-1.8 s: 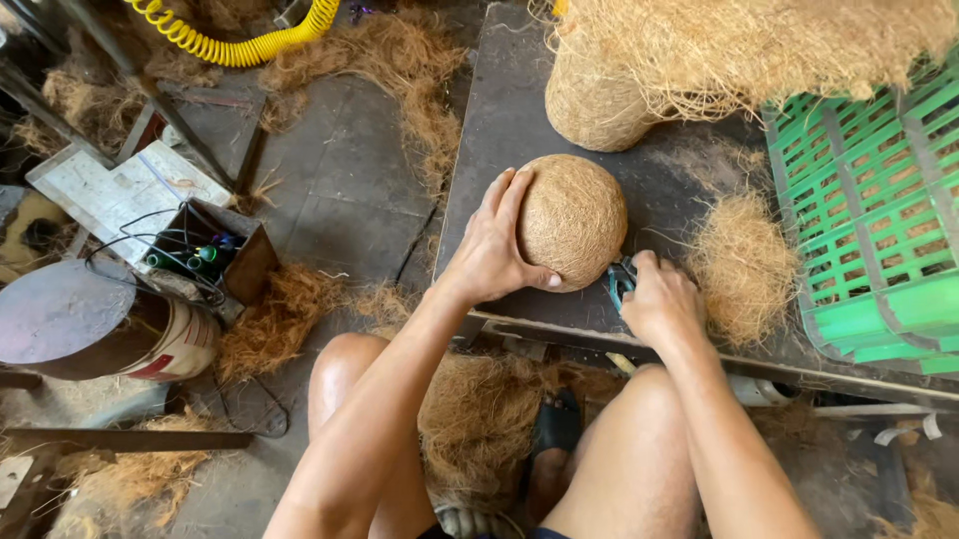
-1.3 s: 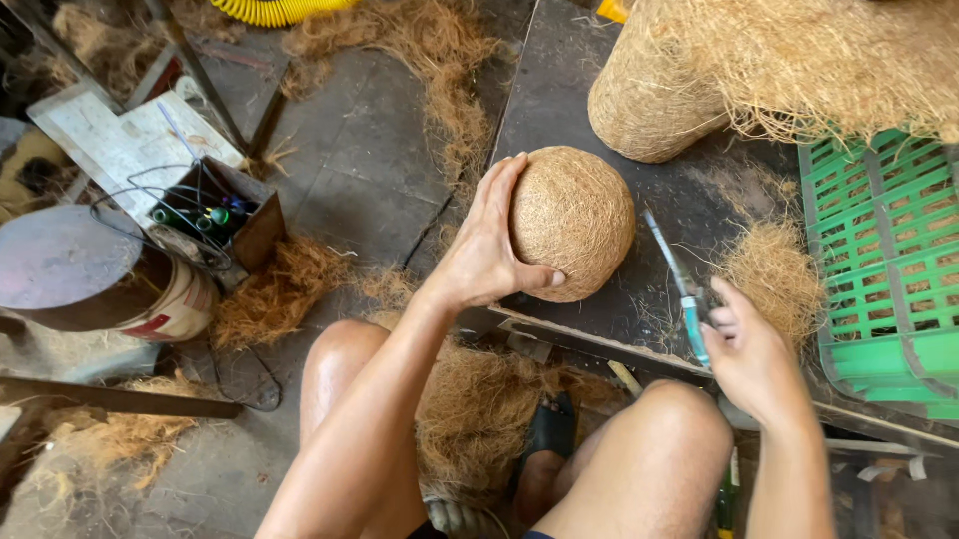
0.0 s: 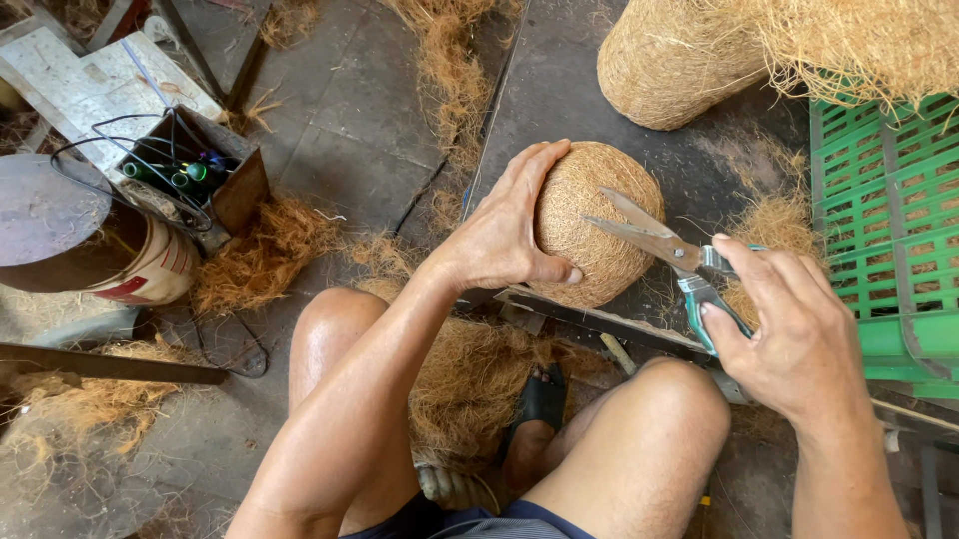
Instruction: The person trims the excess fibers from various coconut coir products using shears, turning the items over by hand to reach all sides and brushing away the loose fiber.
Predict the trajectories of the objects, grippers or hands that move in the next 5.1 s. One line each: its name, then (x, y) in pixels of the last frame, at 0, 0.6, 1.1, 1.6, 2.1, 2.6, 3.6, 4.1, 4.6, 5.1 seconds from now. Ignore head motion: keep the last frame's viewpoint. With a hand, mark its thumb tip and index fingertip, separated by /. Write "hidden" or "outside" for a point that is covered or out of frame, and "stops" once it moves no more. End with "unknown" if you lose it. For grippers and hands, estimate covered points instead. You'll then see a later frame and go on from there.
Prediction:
coconut coir bowl: (595, 223) (596, 212) (594, 178) (586, 162) (587, 151) (534, 102) (543, 157) (546, 157) (547, 149) (545, 136)
teal-handled shears: (686, 260) (718, 263) (711, 272) (671, 280) (695, 260) (633, 266) (647, 285) stops
left hand: (575, 283)/(565, 143) (577, 273)/(558, 135) (581, 221)/(517, 111) (553, 190)/(499, 129) (552, 170)/(488, 125) (420, 132)/(507, 125) (419, 131)/(494, 120) (432, 136)/(497, 120) (420, 133)/(496, 119) (417, 125)/(492, 110)
right hand: (718, 309)/(723, 241) (732, 316)/(749, 248) (699, 314)/(740, 261) (666, 317)/(708, 273) (680, 306)/(710, 262) (638, 295)/(650, 265) (608, 159)/(602, 147) (622, 195)/(614, 195) (635, 199)/(621, 220) (647, 206)/(634, 200)

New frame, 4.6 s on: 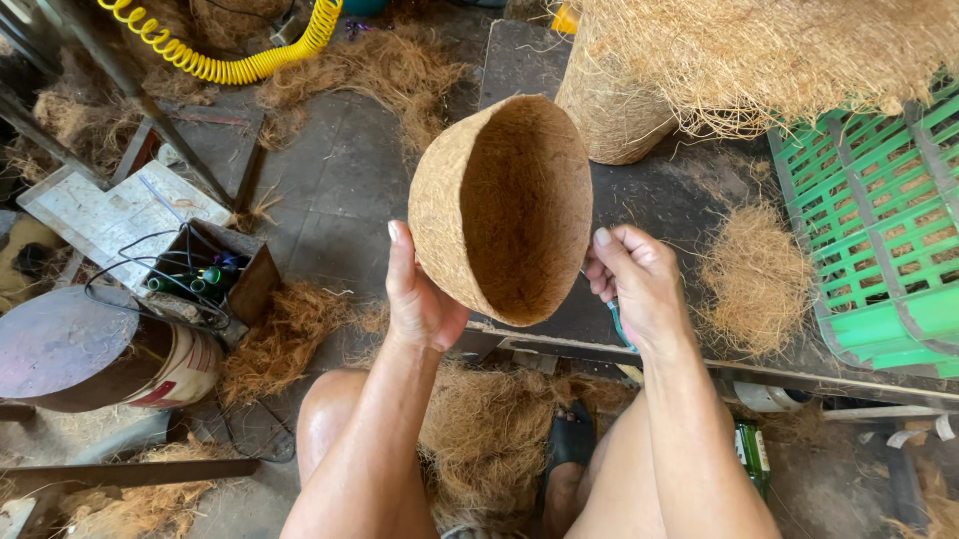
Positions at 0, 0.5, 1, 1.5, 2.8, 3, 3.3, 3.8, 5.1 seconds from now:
coconut coir bowl: (502, 210) (496, 200) (490, 200) (521, 234) (495, 260) (495, 261) (502, 264) (516, 280) (540, 292)
teal-handled shears: (617, 317) (617, 317) (619, 297) (621, 310) (602, 312) (604, 312) (603, 319) (610, 322) (675, 311)
left hand: (390, 215)/(459, 188) (386, 210)/(454, 182) (390, 218)/(457, 195) (459, 234)/(424, 168) (473, 344)/(453, 324) (472, 343)/(453, 323) (474, 343)/(457, 323) (451, 324)/(432, 262) (492, 250)/(520, 218)
right hand: (600, 234)/(592, 254) (612, 239)/(601, 234) (639, 325)/(644, 299) (629, 347)/(634, 311) (611, 352)/(618, 312) (609, 355)/(620, 318) (605, 358)/(616, 323) (611, 357)/(614, 322) (702, 346)/(679, 297)

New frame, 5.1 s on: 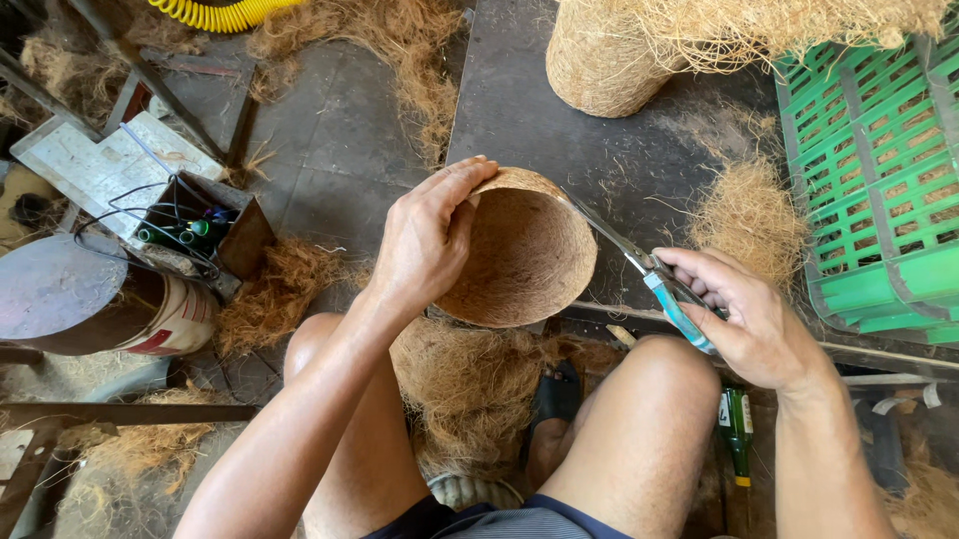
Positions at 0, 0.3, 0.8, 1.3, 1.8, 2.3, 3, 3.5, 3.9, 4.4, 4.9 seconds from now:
coconut coir bowl: (512, 247) (514, 248) (513, 247) (515, 246) (515, 244) (500, 245) (501, 249) (505, 246) (505, 244) (537, 240) (522, 241)
teal-handled shears: (647, 268) (648, 268) (658, 259) (648, 264) (651, 259) (622, 288) (623, 286) (631, 279) (629, 281) (633, 211) (635, 254)
left hand: (464, 203)/(494, 169) (469, 198)/(497, 169) (470, 192)/(493, 166) (471, 190)/(496, 164) (476, 187)/(499, 162) (439, 195)/(457, 164) (441, 198)/(459, 167) (448, 195)/(466, 166) (449, 191)/(467, 163) (516, 194)/(498, 111) (444, 230)/(440, 178)
right hand: (678, 306)/(659, 256) (677, 303)/(657, 257) (669, 298)/(663, 242) (673, 297)/(658, 245) (666, 293)/(664, 245) (632, 319)/(633, 271) (636, 316)/(632, 269) (654, 310)/(637, 274) (640, 310)/(637, 269) (612, 241)/(628, 220) (623, 289)/(631, 249)

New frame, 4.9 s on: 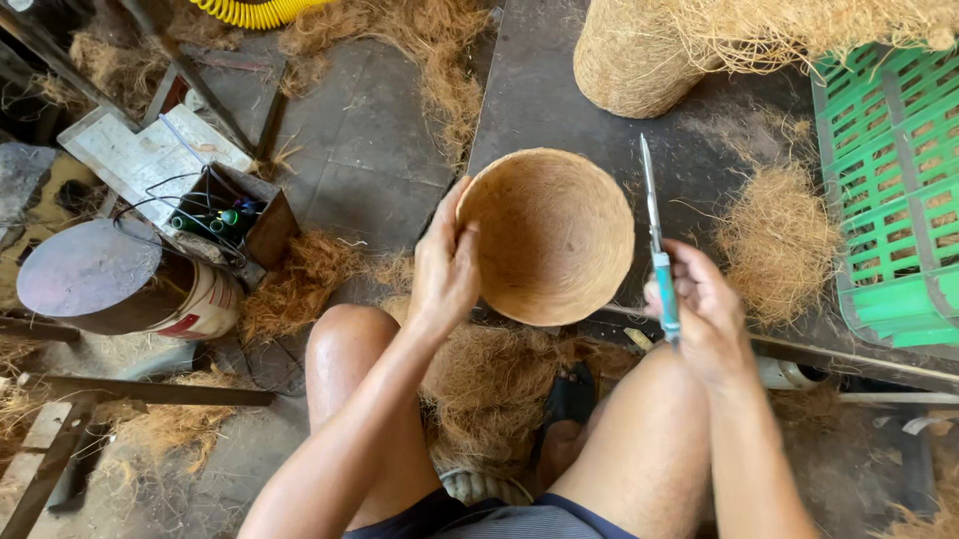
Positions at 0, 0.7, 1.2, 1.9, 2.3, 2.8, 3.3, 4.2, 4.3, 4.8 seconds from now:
coconut coir bowl: (545, 237) (550, 230) (551, 230) (567, 239) (566, 239) (545, 207) (562, 164) (562, 178) (560, 173) (553, 169)
teal-handled shears: (659, 255) (671, 254) (681, 251) (699, 237) (711, 230) (662, 248) (667, 250) (687, 256) stops
left hand: (468, 223)/(467, 171) (472, 201)/(491, 156) (475, 195)/(492, 155) (502, 198)/(535, 153) (502, 195)/(532, 151) (477, 191)/(481, 154) (455, 175)/(476, 145) (492, 210)/(459, 156) (490, 209)/(461, 159) (470, 198)/(447, 176)
right hand: (646, 290)/(655, 250) (672, 295)/(667, 244) (678, 294)/(680, 242) (726, 276)/(702, 225) (712, 275)/(711, 219) (670, 275)/(679, 246) (681, 161)/(626, 141) (690, 179)/(632, 161) (678, 188)/(622, 173) (655, 192)/(622, 180)

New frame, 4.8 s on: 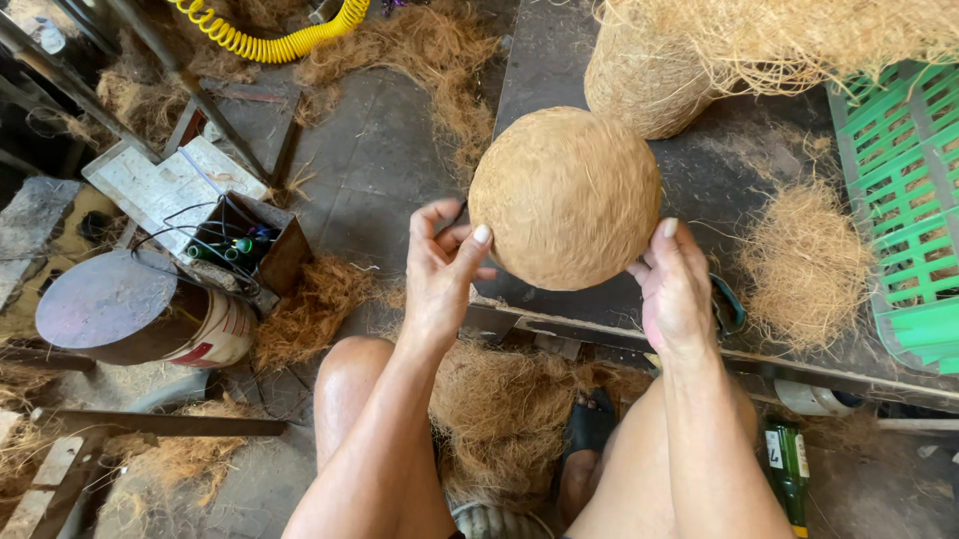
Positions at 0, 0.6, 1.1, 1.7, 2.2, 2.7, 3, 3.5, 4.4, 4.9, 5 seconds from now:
coconut coir bowl: (565, 198) (560, 212) (551, 206) (544, 211) (422, 160) (445, 164) (449, 163) (434, 151) (463, 168) (542, 201) (553, 208)
teal-handled shears: (725, 302) (725, 302) (725, 302) (725, 302) (725, 302) (815, 288) (800, 294) stops
clump of loose coir trimmings: (806, 266) (806, 266) (806, 266) (806, 266) (806, 266) (852, 241) stops
left hand: (481, 230)/(457, 207) (477, 221)/(470, 182) (455, 218)/(462, 181) (463, 234)/(468, 184) (329, 197)/(393, 153) (354, 199)/(410, 159) (368, 200)/(418, 163) (358, 190)/(399, 155) (436, 211)/(392, 171) (533, 303)/(422, 174) (528, 296)/(447, 176)
right hand: (672, 219)/(635, 206) (658, 226)/(638, 204) (655, 233)/(643, 193) (653, 252)/(649, 193) (508, 274)/(519, 229) (689, 228)/(704, 194) (535, 217)/(541, 169) (688, 202)/(724, 182) (652, 272)/(684, 247) (641, 221)/(597, 197) (647, 229)/(612, 205)

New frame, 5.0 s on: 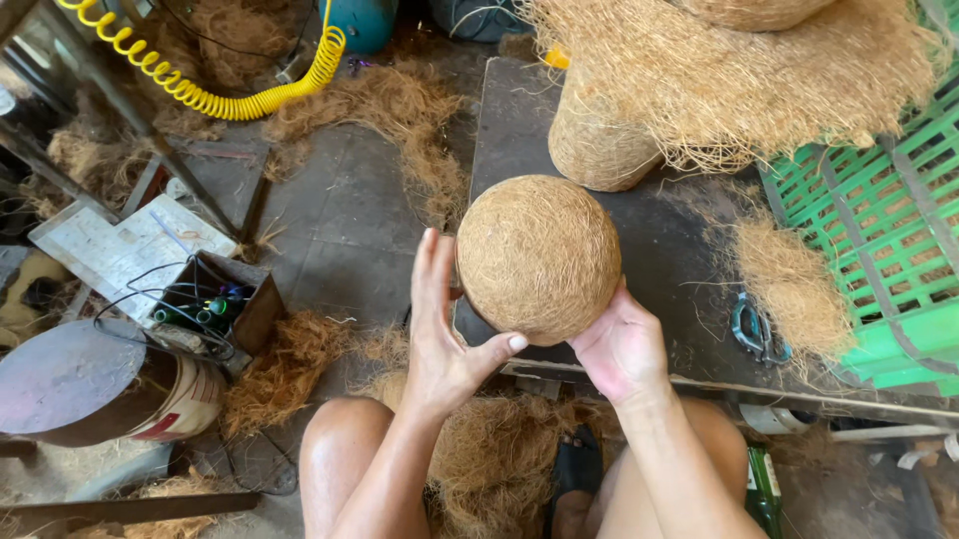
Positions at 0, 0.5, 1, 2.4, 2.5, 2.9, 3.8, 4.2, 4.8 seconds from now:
coconut coir bowl: (538, 259) (527, 277) (536, 282) (530, 289) (534, 287) (522, 281) stops
teal-handled shears: (755, 326) (755, 326) (755, 326) (745, 311) (745, 310) (747, 313) (776, 287) (822, 264) (949, 223)
clump of loose coir trimmings: (794, 289) (794, 289) (794, 289) (794, 289) (794, 289) (790, 277) (745, 287) (767, 275) (767, 273)
left hand: (525, 343)/(443, 237) (524, 339)/(446, 237) (512, 318)/(452, 235) (476, 323)/(454, 242) (482, 330)/(458, 240) (476, 331)/(444, 241) (467, 326)/(436, 238) (462, 326)/(430, 237) (471, 331)/(440, 242)
right hand: (620, 273)/(586, 252) (607, 283)/(584, 264) (630, 283)/(597, 249) (713, 308)/(728, 283) (736, 318)/(750, 309) (752, 331)/(766, 324) (784, 302)/(767, 301) (833, 260)/(797, 249) (955, 229)/(916, 213)

